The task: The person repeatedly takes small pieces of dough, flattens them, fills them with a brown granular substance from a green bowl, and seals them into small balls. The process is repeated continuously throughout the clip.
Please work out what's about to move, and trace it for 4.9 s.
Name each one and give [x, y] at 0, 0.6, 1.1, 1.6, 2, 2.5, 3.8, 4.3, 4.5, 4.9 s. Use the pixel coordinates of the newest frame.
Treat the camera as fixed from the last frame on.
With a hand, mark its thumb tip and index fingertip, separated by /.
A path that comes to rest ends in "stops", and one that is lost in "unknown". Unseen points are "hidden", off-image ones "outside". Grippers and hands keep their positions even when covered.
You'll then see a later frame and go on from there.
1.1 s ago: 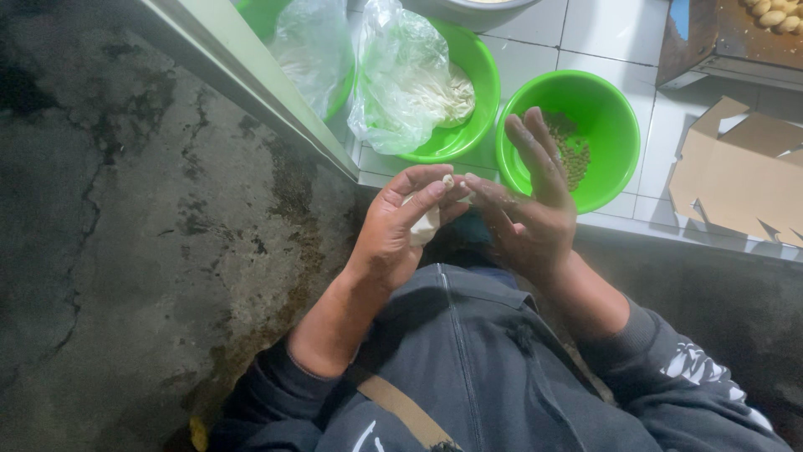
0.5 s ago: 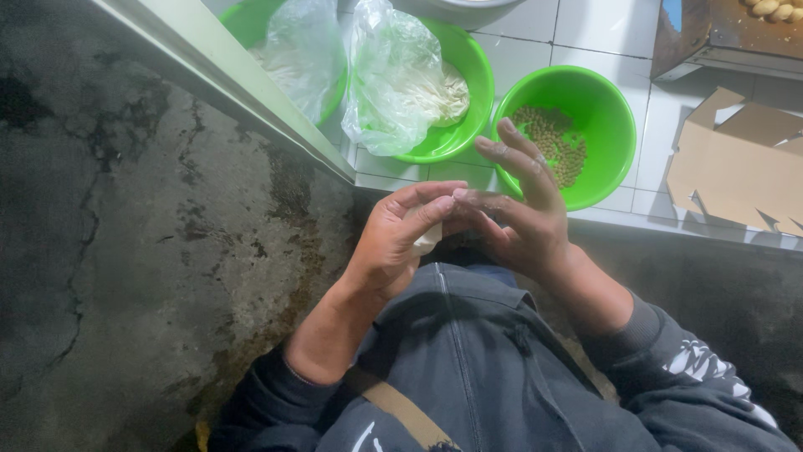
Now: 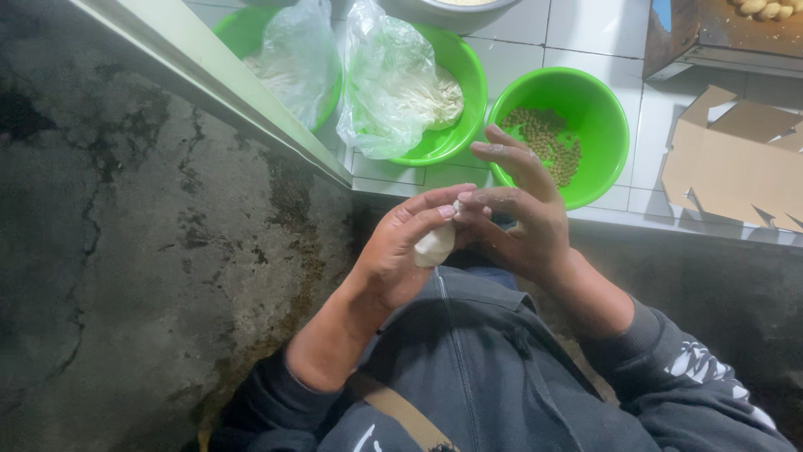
large white dough lump: [434, 245] [426, 239] [427, 239] [433, 243] [432, 242] [431, 241] [432, 244] [441, 210] [441, 206] [442, 201]
small white dough ball: [458, 205] [454, 201] [452, 198] [462, 200] [458, 196] [456, 197] [525, 187] hidden hidden hidden
left hand: [447, 209]/[468, 188] [438, 200]/[448, 185] [443, 203]/[445, 192] [448, 203]/[460, 190] [444, 201]/[457, 185] [442, 203]/[452, 188] [442, 207]/[460, 198] [466, 190]/[479, 153] [467, 167]/[490, 139] [448, 166]/[477, 164]
right hand: [458, 215]/[469, 193] [443, 251]/[441, 240] [468, 208]/[464, 195] [465, 211]/[471, 189] [459, 240]/[466, 226] [459, 241]/[463, 232] [548, 177]/[517, 189] [531, 87]/[502, 80] [469, 194]/[452, 182] [493, 184]/[490, 170]

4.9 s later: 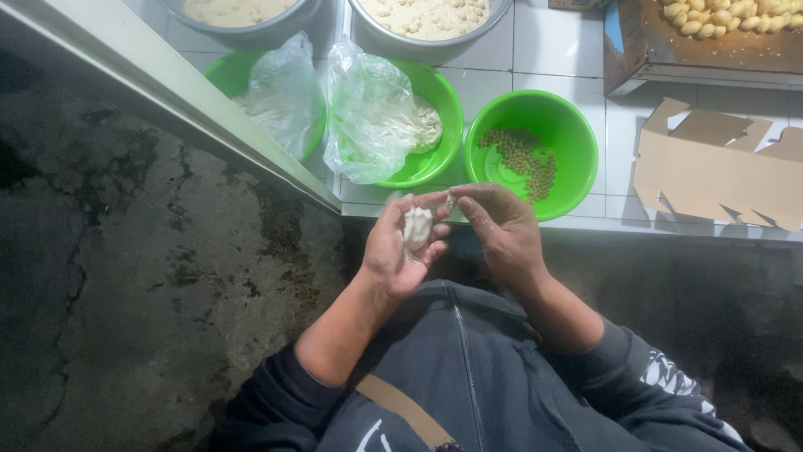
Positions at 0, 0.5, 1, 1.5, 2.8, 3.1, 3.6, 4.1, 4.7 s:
large white dough lump: [417, 227] [424, 228] [412, 248] [409, 256] [431, 272] [423, 265] [420, 270] [461, 268] [526, 292]
small white dough piece: [449, 202] [458, 217] hidden hidden [465, 213] [451, 218] hidden hidden outside
left hand: [418, 195]/[446, 191] [444, 221]/[449, 215] [437, 237]/[448, 226] [440, 250]/[445, 235] [439, 239]/[458, 225] [437, 238]/[449, 215] [430, 236]/[447, 222] [447, 240]/[462, 224] [499, 276]/[505, 261]
right hand: [460, 208]/[457, 195] [466, 229]/[464, 211] [487, 206]/[483, 196] [499, 170]/[497, 158] [451, 250]/[454, 235] [449, 251]/[448, 232] [506, 112]/[498, 127] outside outside

